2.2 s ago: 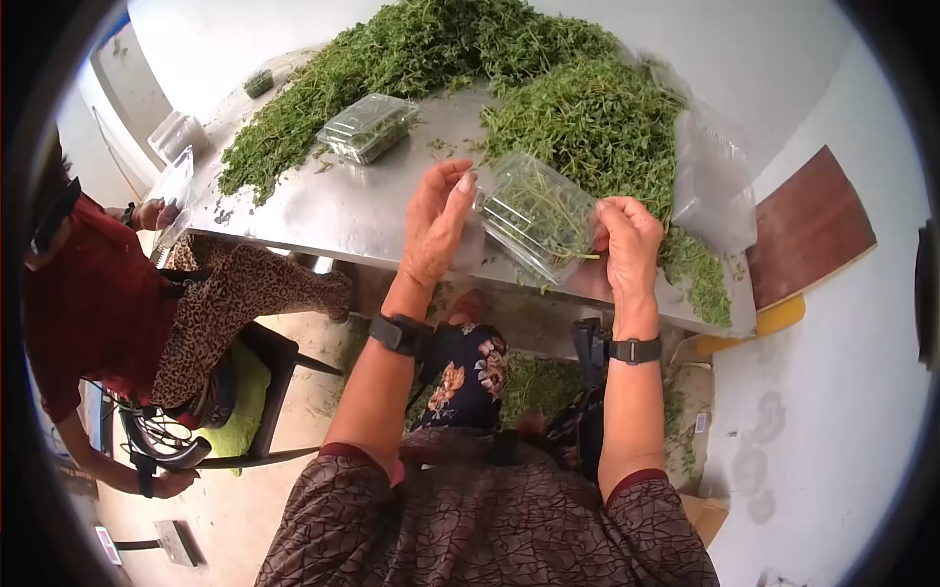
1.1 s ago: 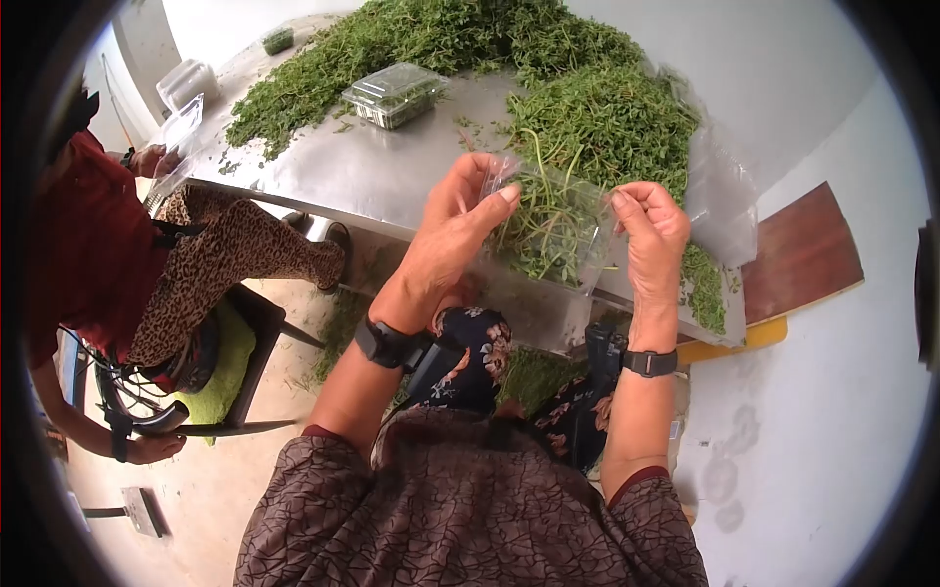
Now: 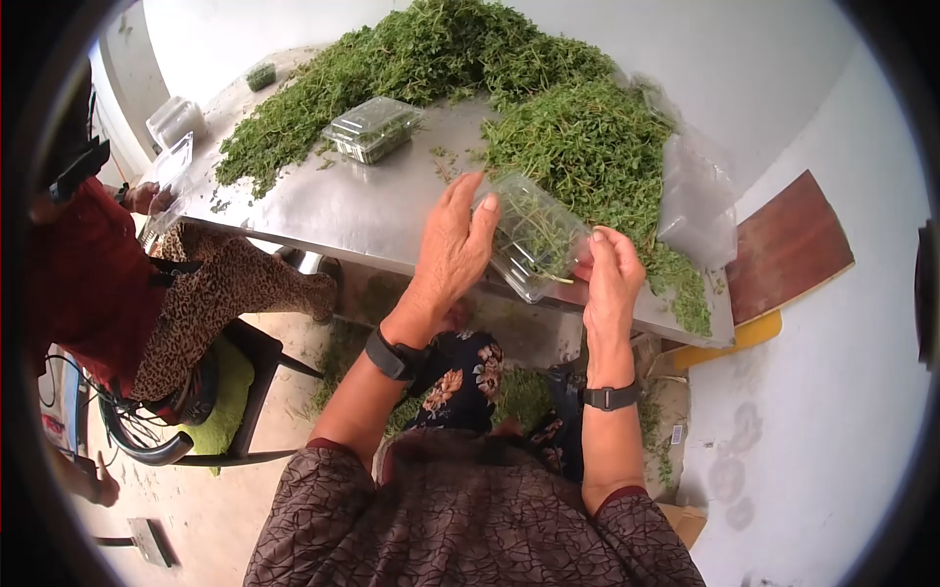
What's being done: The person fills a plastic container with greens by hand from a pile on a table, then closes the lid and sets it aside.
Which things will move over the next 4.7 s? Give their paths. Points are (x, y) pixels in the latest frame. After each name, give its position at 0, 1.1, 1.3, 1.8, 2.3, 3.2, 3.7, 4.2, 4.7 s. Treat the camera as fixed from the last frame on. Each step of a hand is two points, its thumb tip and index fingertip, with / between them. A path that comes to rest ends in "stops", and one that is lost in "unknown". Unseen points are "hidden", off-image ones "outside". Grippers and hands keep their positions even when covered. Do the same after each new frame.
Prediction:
clear plastic clamshell container with greens: (532, 235) (530, 228) (528, 227) (517, 223) (518, 211) (520, 202) (512, 203) (511, 196) (516, 204)
left hand: (495, 202)/(483, 183) (541, 314)/(486, 228) (503, 287)/(463, 217) (532, 301)/(469, 214) (497, 246)/(454, 189) (486, 224)/(452, 186) (487, 226)/(455, 187) stops
right hand: (597, 230)/(588, 234) (555, 274)/(575, 249) (554, 276)/(562, 256) (548, 284)/(547, 253) (537, 284)/(539, 255) (588, 225)/(589, 210) (559, 239)/(573, 212) (527, 235)/(546, 213) (563, 244)/(567, 207)

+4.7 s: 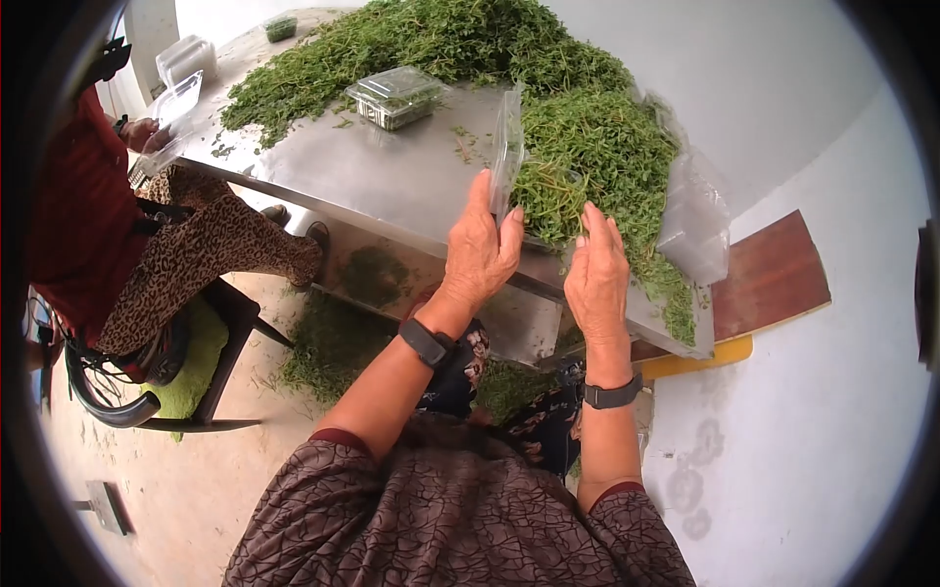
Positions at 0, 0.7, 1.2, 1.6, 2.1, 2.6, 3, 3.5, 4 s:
right hand: (581, 239)/(590, 205) (583, 235)/(575, 204) (582, 241)/(576, 209) (604, 246)/(611, 206) (585, 262)/(597, 236) (563, 243)/(575, 227) (592, 227)/(608, 200) (565, 210)/(570, 195) (572, 210)/(571, 204)

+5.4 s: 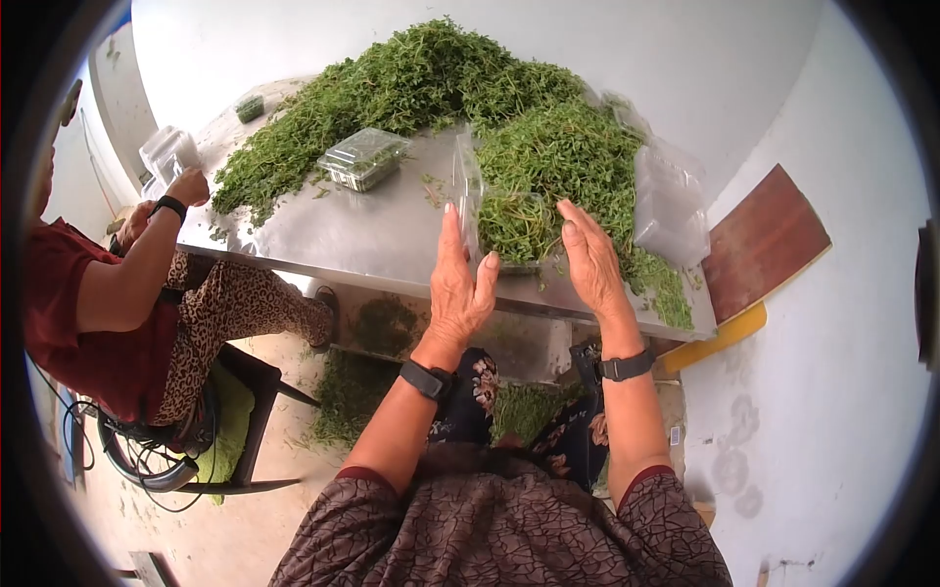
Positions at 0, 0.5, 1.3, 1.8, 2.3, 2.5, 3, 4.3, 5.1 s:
clear plastic clamshell container with greens: (511, 223) (520, 219) (512, 214) (512, 216) (516, 216) (518, 216) (520, 219) (525, 288) (503, 336)
left hand: (493, 253)/(447, 207) (492, 248)/(475, 205) (480, 241)/(466, 216) (490, 240)/(470, 216) (499, 245)/(475, 216) (501, 246)/(475, 219) (511, 249)/(479, 225) (484, 244)/(486, 243) (455, 306)/(471, 287)
right hand: (565, 225)/(563, 203) (568, 249)/(562, 235) (542, 226)/(554, 208) (538, 239)/(537, 209) (558, 239)/(544, 211) (559, 229)/(564, 207) (562, 227)/(551, 236) (581, 263)/(568, 266) (574, 328)/(565, 289)

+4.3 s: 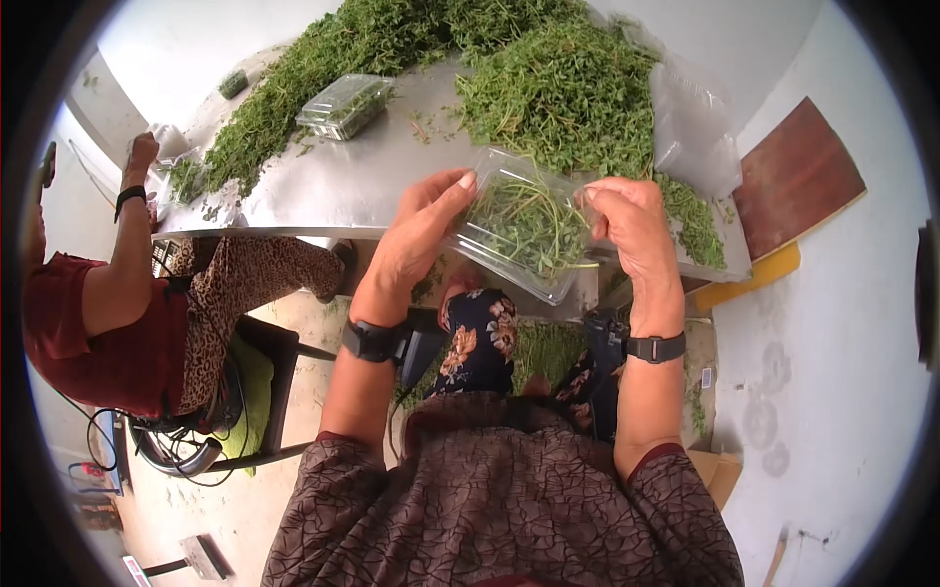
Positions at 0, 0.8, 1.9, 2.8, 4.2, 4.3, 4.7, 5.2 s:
clear plastic clamshell container with greens: (526, 225) (499, 283) (505, 298) (517, 293) (519, 187) (519, 180) (518, 174) (499, 160)
left hand: (471, 178)/(479, 177) (442, 253)/(464, 228) (447, 265)/(481, 237) (464, 268)/(475, 235) (472, 148)/(471, 132) (483, 144)/(475, 135) (471, 131)/(471, 138) (412, 119)/(418, 114)
right hand: (590, 192)/(576, 197) (579, 272)/(569, 224) (565, 329)/(576, 236) (570, 300)/(575, 251) (590, 170)/(585, 187) (585, 162)/(580, 179) (635, 237)/(623, 243) (691, 401)/(685, 397)

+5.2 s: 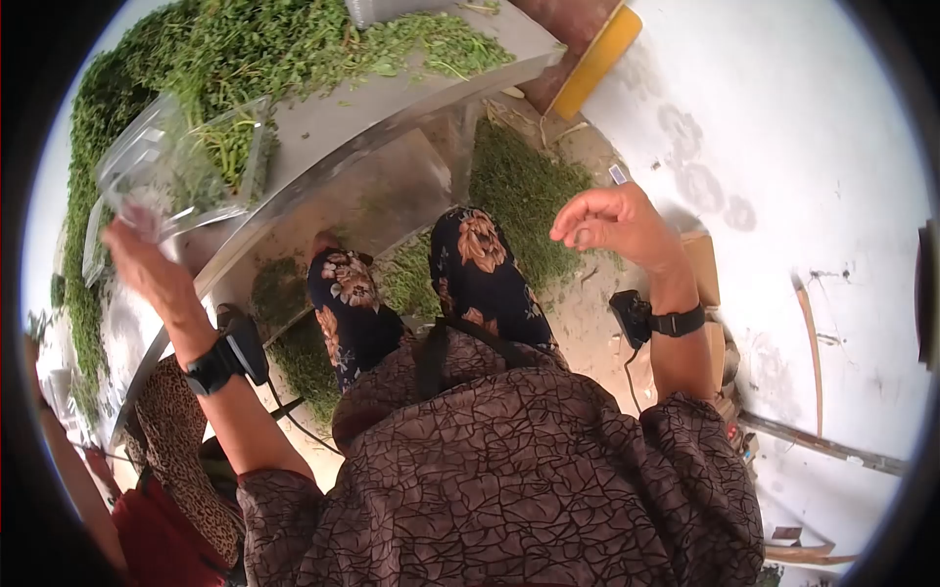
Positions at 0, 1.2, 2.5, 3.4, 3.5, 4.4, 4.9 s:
clear plastic clamshell container with greens: (203, 164) (206, 134) (183, 146) (197, 137) (196, 137) (223, 135) (231, 128)
left hand: (105, 227)/(123, 203) (136, 177)/(148, 165) (139, 196)/(135, 174) (145, 187)/(144, 169) (141, 189)/(143, 169) (149, 197)/(147, 180) (144, 176)/(184, 168)
right hand: (570, 233)/(563, 230) (562, 555)/(554, 484) (613, 325)/(609, 323) (554, 239)/(547, 251) (552, 247)/(547, 256) (536, 328)/(544, 329) (546, 336)/(561, 330)

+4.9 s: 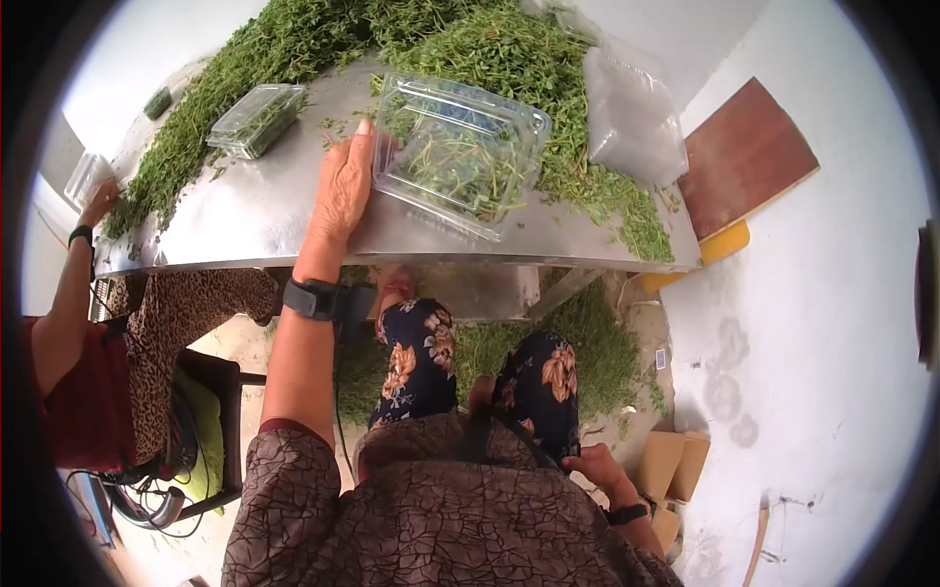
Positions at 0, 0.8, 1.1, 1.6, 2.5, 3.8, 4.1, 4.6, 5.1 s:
clear plastic clamshell container with greens: (455, 158) (436, 146) (420, 140) (430, 145) (456, 157) (460, 183) (458, 173) (454, 148) (461, 154)
left hand: (359, 124)/(387, 147) (354, 128)/(364, 132) (347, 123)/(352, 127) (377, 173)/(379, 156) (366, 122)/(384, 145) (384, 142)/(385, 129) (403, 157)/(404, 131) (379, 148)/(380, 115) (388, 145)/(382, 122)
right hand: (562, 465)/(573, 466) (662, 171)/(659, 207) (580, 25)/(577, 57) (450, 77)/(477, 79) (524, 137)/(536, 142) (528, 176)/(535, 160) (556, 169)/(534, 158) (515, 197)/(530, 155) (539, 181)/(531, 159)

